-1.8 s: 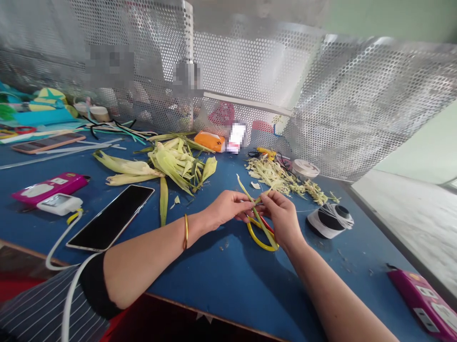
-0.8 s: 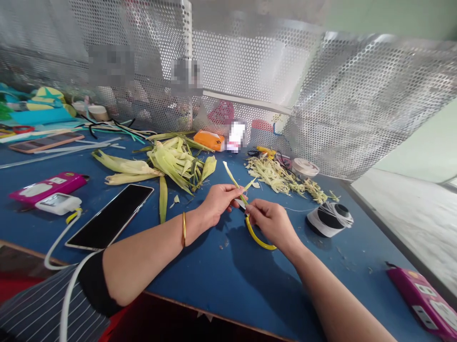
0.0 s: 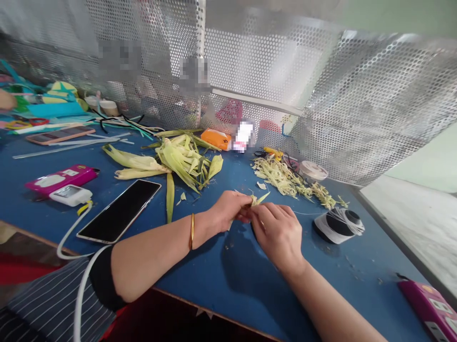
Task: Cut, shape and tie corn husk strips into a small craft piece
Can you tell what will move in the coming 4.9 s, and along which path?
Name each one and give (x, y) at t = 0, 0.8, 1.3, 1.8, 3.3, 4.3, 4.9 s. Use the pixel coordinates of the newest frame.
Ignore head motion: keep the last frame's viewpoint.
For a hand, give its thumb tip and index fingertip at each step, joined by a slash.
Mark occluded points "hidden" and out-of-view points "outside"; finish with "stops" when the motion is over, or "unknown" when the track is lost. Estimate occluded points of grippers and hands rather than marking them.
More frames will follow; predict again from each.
left hand: (258, 201)/(254, 206) (263, 201)/(263, 203) (261, 201)/(265, 201) (250, 193)/(248, 191) (259, 196)/(252, 194) (259, 202)/(253, 197) (257, 205)/(253, 199)
right hand: (256, 210)/(253, 215) (247, 215)/(241, 218) (262, 199)/(270, 209) (258, 204)/(254, 202) (262, 203)/(261, 195) (264, 197)/(264, 204) (257, 203)/(265, 215)

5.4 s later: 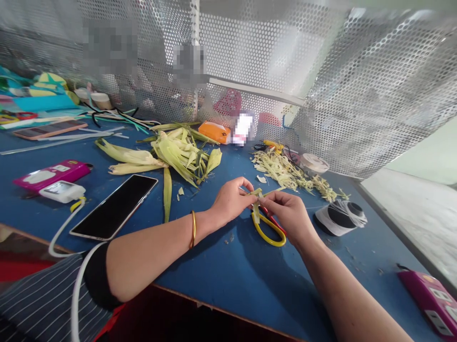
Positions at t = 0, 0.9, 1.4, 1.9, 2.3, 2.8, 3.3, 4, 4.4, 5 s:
knotted pale green corn husk strips: (257, 196) (260, 205) (263, 213) (264, 214) (265, 217) (258, 203) (261, 203) (254, 191) stops
left hand: (258, 199)/(253, 193) (258, 208)/(260, 202) (258, 218)/(252, 224) (272, 224)/(267, 228) (281, 223)/(267, 231) (270, 202)/(261, 210) (268, 205)/(263, 213) (262, 186)/(257, 195) (264, 187)/(258, 192) (260, 191)/(260, 191)
right hand: (257, 196)/(263, 207) (262, 196)/(263, 203) (266, 193)/(267, 202) (264, 192)/(265, 201) (260, 193)/(262, 202) (262, 190)/(266, 203) (267, 188)/(271, 202) (245, 206)/(248, 218) (242, 209)/(246, 220) (245, 204)/(247, 216)

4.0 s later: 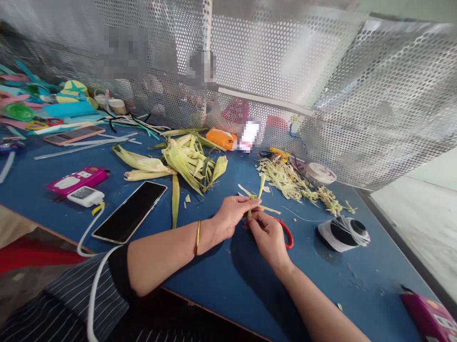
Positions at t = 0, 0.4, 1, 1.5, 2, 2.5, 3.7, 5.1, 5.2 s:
knotted pale green corn husk strips: (258, 203) (259, 203) (261, 202) (261, 200) (257, 200) (263, 221) (261, 203) stops
left hand: (266, 200)/(261, 207) (267, 201)/(262, 205) (263, 204)/(264, 204) (264, 205)/(264, 205) (262, 201)/(261, 204) (270, 229)/(267, 230) (267, 205)/(264, 209) (268, 204)/(266, 206) (265, 204)/(264, 203)
right hand: (249, 217)/(250, 229) (245, 221)/(249, 231) (248, 216)/(250, 228) (268, 206)/(267, 208) (263, 211)/(263, 223) (265, 207)/(264, 215) (261, 211)/(266, 226) (269, 212)/(261, 207) (259, 218)/(249, 214)

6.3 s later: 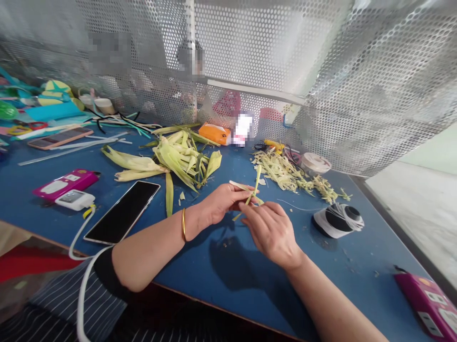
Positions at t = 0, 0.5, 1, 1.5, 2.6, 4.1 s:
knotted pale green corn husk strips: (253, 196) (252, 194) (255, 202) (257, 208) (251, 198) (257, 197)
left hand: (256, 193)/(257, 192) (259, 198)/(256, 198) (264, 197)/(256, 208) (265, 212)/(256, 222) (260, 197)/(256, 198) (262, 196)/(265, 199)
right hand: (248, 217)/(243, 209) (253, 205)/(255, 218) (261, 195)/(260, 203) (261, 198)/(266, 211) (261, 201)/(260, 209) (257, 200)/(256, 206)

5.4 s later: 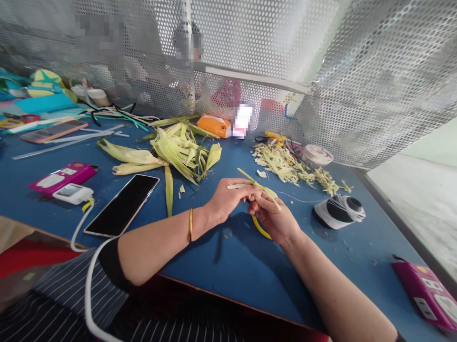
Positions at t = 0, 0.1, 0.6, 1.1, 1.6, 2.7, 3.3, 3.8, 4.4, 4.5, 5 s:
knotted pale green corn husk strips: (256, 187) (257, 187) (258, 187) (251, 190) (251, 190) (259, 204) (251, 190) (252, 190) (251, 189) (251, 191) (251, 182)
left hand: (266, 187)/(259, 196) (265, 187)/(260, 194) (263, 197)/(267, 188) (256, 188)/(259, 188) (259, 185)/(260, 189) (267, 206)/(265, 211) (254, 192)/(261, 188) (256, 192)/(259, 187) (259, 185)/(259, 188) (258, 189)/(258, 191) (250, 181)/(256, 182)
right hand: (254, 195)/(253, 200) (254, 196)/(253, 199) (258, 191)/(259, 199) (257, 192)/(255, 200) (266, 185)/(260, 190) (264, 190)/(267, 200) (253, 198)/(256, 208) (250, 202)/(255, 216) (261, 189)/(260, 194) (259, 191)/(259, 201) (262, 189)/(264, 197)

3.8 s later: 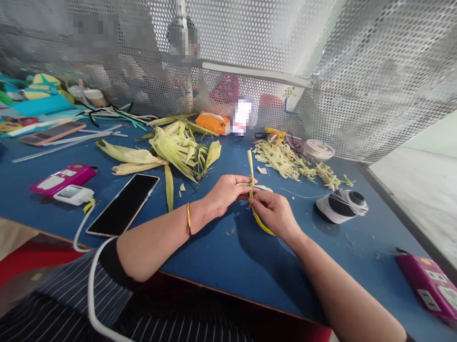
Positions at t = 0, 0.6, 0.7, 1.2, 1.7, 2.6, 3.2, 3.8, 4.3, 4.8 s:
knotted pale green corn husk strips: (252, 186) (251, 185) (251, 187) (252, 179) (251, 185) (256, 202) (253, 190) (251, 185) (253, 192) (254, 193)
left hand: (257, 189)/(259, 184) (259, 182)/(260, 184) (259, 186)/(259, 187) (250, 177)/(257, 178) (255, 183)/(255, 181) (263, 202)/(263, 211) (253, 186)/(262, 189) (256, 190)/(261, 185) stops
right hand: (251, 199)/(257, 212) (261, 185)/(260, 191) (259, 188)/(260, 198) (263, 185)/(265, 193) (256, 195)/(262, 208) (264, 188)/(266, 195) (259, 195)/(255, 201) (248, 202)/(240, 201) (261, 190)/(260, 196) (259, 192)/(261, 197)

